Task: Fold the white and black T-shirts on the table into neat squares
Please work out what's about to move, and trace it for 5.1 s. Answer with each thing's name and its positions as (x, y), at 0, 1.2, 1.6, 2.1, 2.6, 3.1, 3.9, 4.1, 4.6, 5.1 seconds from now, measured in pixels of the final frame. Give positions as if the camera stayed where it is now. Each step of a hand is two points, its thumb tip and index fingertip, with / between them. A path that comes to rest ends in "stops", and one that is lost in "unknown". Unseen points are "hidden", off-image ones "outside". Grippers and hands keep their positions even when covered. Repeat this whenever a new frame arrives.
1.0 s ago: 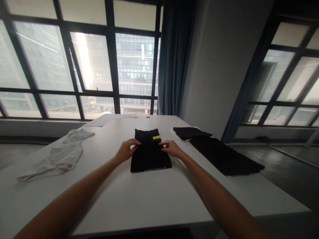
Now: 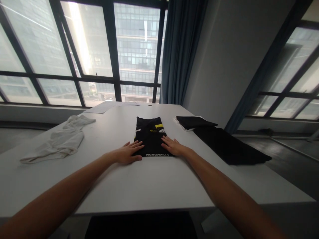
black T-shirt with white and yellow print: (151, 138) (150, 135) (152, 145) (149, 143) (147, 143) (146, 145) (149, 146) (145, 144) (150, 134) (191, 101)
left hand: (141, 159)/(145, 146) (138, 149)/(141, 146) (137, 141)/(140, 141) (132, 134)/(135, 128) (148, 149)/(148, 141) (140, 141)/(138, 135) (148, 144)/(148, 137) (137, 141)/(140, 133) (124, 132)/(126, 134) (125, 134)/(125, 134)
right hand: (162, 145)/(160, 139) (168, 132)/(167, 137) (169, 127)/(166, 133) (163, 134)/(159, 127) (149, 145)/(149, 139) (150, 141)/(151, 135) (147, 133)/(150, 130) (150, 137)/(152, 136) (153, 124)/(155, 126) (194, 104)/(192, 106)

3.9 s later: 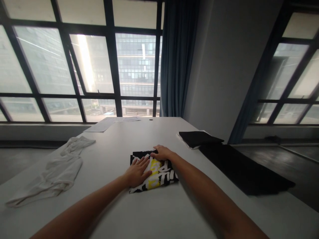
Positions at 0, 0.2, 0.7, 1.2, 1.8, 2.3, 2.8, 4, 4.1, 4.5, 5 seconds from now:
black T-shirt with white and yellow print: (154, 173) (148, 171) (153, 161) (194, 119) (197, 136) stops
white T-shirt: (59, 171) (59, 171) (59, 171) (59, 171) (62, 163) (124, 155) (146, 165) (148, 173) (147, 164) (146, 158) (146, 154)
left hand: (152, 171)/(151, 160) (140, 166)/(142, 156) (126, 156)/(127, 156) (126, 157)/(127, 156) (96, 154)/(87, 151) (138, 168)/(138, 166) (125, 169)/(125, 166) (104, 150)/(102, 152) (109, 138)/(106, 142) (125, 161)/(123, 157) (122, 156)/(120, 157)
right hand: (150, 155)/(153, 150) (153, 161)/(156, 158) (156, 146)/(158, 148) (197, 121)/(195, 123) (181, 148)/(182, 147) (174, 164)/(170, 156) (175, 162)/(178, 160) (189, 157)/(187, 155) (185, 148)/(184, 145) (174, 165)/(174, 159) (176, 169)/(174, 160)

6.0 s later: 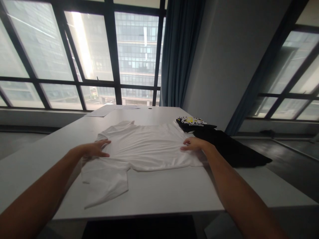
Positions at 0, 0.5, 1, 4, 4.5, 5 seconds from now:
left hand: (107, 157)/(110, 142) (126, 132)/(124, 127) (126, 124)/(122, 121) (85, 154)/(92, 147) unknown
right hand: (181, 150)/(183, 146) (174, 144)/(175, 138) (174, 140)/(174, 137) (191, 141)/(189, 137) (191, 147)/(188, 138) (176, 144)/(174, 138)

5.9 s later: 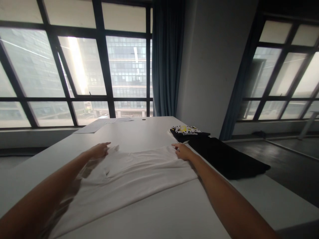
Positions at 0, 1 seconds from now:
white T-shirt: (137, 178) (137, 166)
left hand: (107, 152)/(111, 143) (95, 153)/(96, 151)
right hand: (177, 152)/(172, 145) (181, 148)/(178, 146)

